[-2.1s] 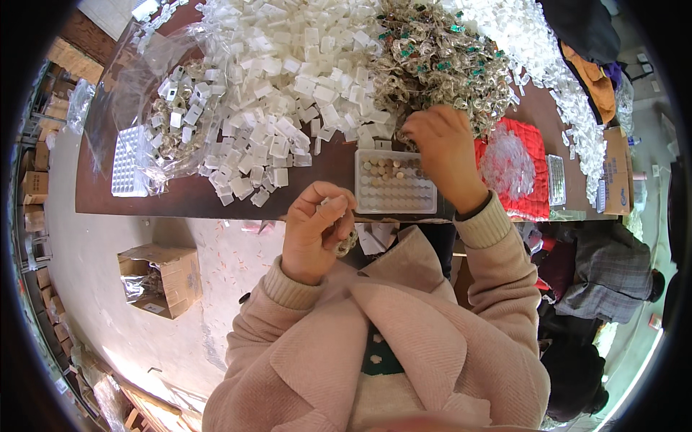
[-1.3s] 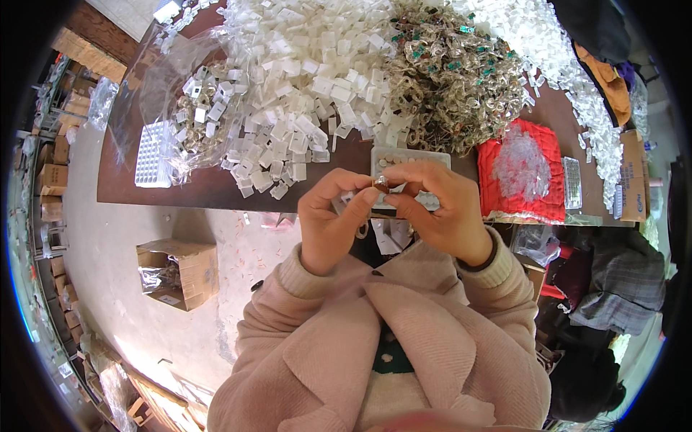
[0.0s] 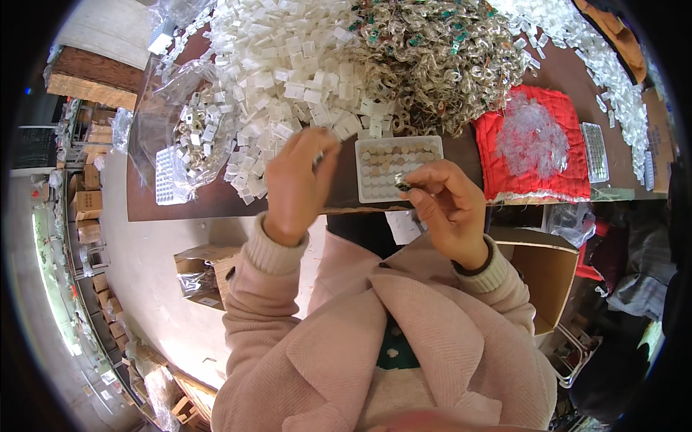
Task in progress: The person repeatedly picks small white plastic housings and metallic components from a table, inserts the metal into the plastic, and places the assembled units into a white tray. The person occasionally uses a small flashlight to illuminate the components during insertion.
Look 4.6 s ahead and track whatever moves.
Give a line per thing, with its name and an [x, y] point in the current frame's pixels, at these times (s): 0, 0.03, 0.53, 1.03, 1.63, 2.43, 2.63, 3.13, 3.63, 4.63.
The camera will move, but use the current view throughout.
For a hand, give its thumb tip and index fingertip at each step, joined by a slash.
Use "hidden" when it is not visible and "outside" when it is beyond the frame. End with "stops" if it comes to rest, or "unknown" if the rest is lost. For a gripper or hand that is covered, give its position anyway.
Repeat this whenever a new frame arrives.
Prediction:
white hinged plastic housing: [325, 167] [325, 167] [380, 186] [350, 197] [349, 197] [342, 185] [338, 183] [338, 189] [345, 186] [354, 178]
metallic LED component with green board: [402, 183] [400, 187] [390, 198] [374, 211] [370, 209] [357, 211] [354, 215] [353, 227] [353, 227] [368, 223]
assembled white housing with metallic ring: hidden hidden [360, 212] [334, 217] [333, 219] [326, 213] [325, 212] [325, 209] [328, 208] [339, 204]
left hand: [333, 150]/[333, 139] [341, 162]/[338, 147] [372, 204]/[375, 185] [363, 218]/[346, 199] [361, 217]/[342, 201] [346, 207]/[333, 193] [341, 205]/[331, 195] [334, 202]/[330, 195] [336, 202]/[333, 191] [351, 196]/[347, 187]
right hand: [409, 193]/[407, 178] [405, 196]/[403, 181] [401, 204]/[395, 188] [386, 212]/[382, 203] [382, 215]/[376, 203] [371, 209]/[371, 190] [365, 214]/[361, 196] [408, 178]/[403, 164] [397, 177]/[385, 165] [394, 195]/[376, 179]

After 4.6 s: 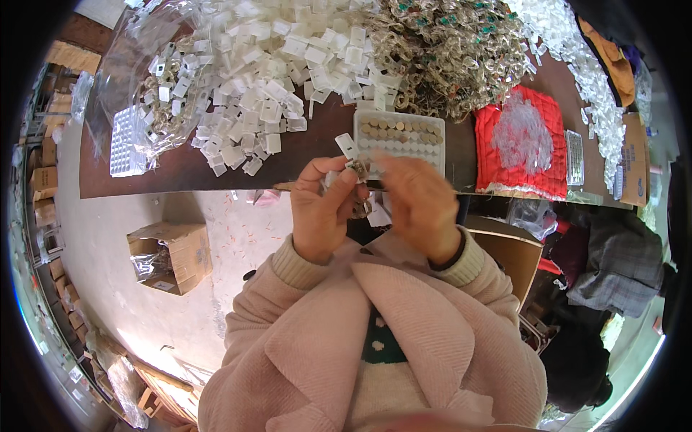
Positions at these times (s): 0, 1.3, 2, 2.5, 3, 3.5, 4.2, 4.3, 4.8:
white hinged plastic housing: [350, 152] [377, 178] [370, 184] [394, 195] [403, 195] [417, 194] [392, 192] [392, 191] [158, 47]
metallic LED component with green board: [362, 203] [373, 225] [382, 227] [400, 230] [405, 228] [417, 227] [382, 224] [383, 222] hidden
assembled white housing with metallic ring: [331, 180] hidden hidden hidden hidden [389, 194] [358, 192] [359, 190] [129, 72]
left hand: [345, 172]/[341, 162] [360, 189]/[361, 180] [335, 181]/[361, 169] [372, 185]/[383, 182] [390, 191]/[390, 187] [401, 193]/[403, 180] [382, 191]/[379, 180] [383, 191]/[381, 182] [161, 55]/[150, 44]
right hand: [394, 175]/[382, 155] [380, 168]/[377, 150] [380, 192]/[383, 185] [435, 197]/[438, 178] [493, 147]/[495, 140] [450, 188]/[448, 175] [413, 197]/[413, 186] [411, 195]/[409, 188] [400, 188]/[403, 177]

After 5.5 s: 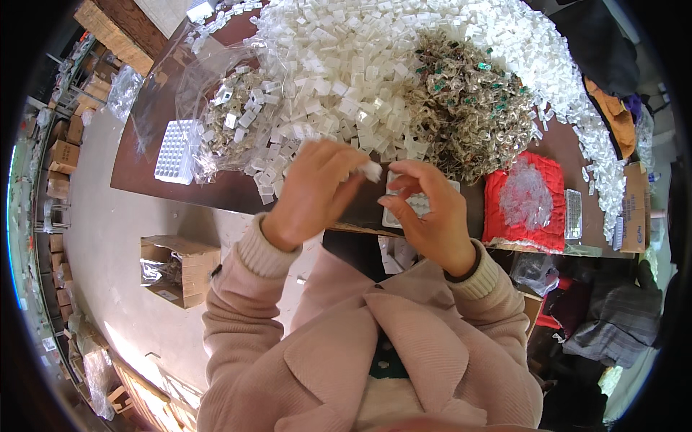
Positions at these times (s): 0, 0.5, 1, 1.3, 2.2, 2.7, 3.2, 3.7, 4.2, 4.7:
white hinged plastic housing: [370, 171] [340, 190] [341, 196] [326, 190] [348, 236] [352, 230] [359, 217] [361, 220] [360, 206] [357, 203]
metallic LED component with green board: hidden hidden [430, 31] [412, 141] [381, 234] [388, 233] [393, 227] [382, 232] [391, 229] [373, 239]
left hand: [347, 178]/[359, 161] [357, 197]/[349, 177] [354, 203]/[350, 189] [345, 193]/[336, 176] [370, 238]/[356, 223] [368, 233]/[361, 214] [373, 231]/[371, 197] [371, 237]/[365, 207] [367, 228]/[350, 218] [352, 221]/[342, 208]
right hand: [394, 195]/[396, 173] [404, 83]/[398, 74] [422, 37]/[420, 33] [407, 149]/[402, 141] [396, 242]/[384, 226] [402, 234]/[400, 217] [397, 225]/[396, 214] [389, 241]/[383, 224] [393, 228]/[392, 223] [380, 242]/[388, 227]

